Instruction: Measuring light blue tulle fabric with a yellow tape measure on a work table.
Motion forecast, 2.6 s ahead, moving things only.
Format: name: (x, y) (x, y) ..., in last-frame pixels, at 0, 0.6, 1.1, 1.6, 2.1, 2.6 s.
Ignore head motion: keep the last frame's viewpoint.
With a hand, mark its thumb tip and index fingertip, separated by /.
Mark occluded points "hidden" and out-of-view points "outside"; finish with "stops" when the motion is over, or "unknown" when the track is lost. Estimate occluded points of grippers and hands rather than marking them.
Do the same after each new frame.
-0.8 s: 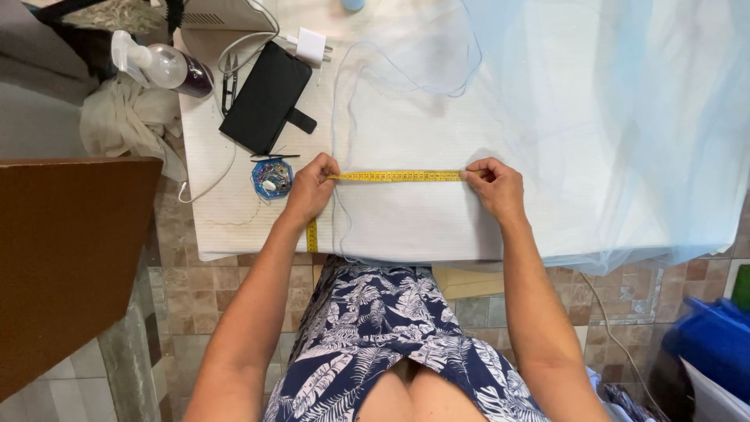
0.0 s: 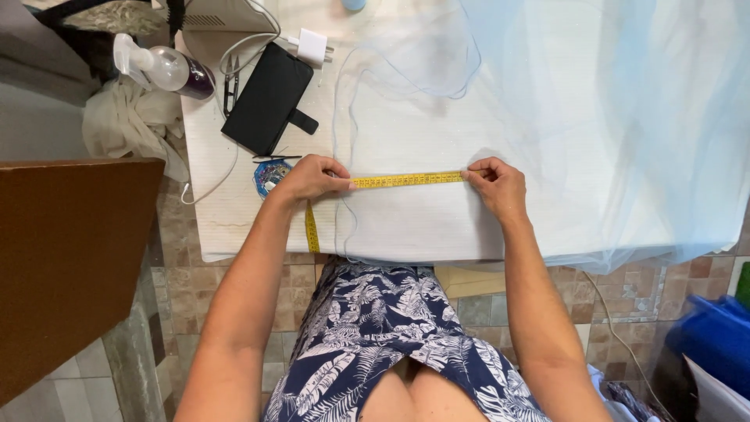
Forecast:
left hand: (351, 189)/(349, 177) (343, 182)/(340, 180) (343, 183)/(336, 175) (348, 183)/(343, 174) (345, 176)/(341, 173) (331, 173)/(328, 175)

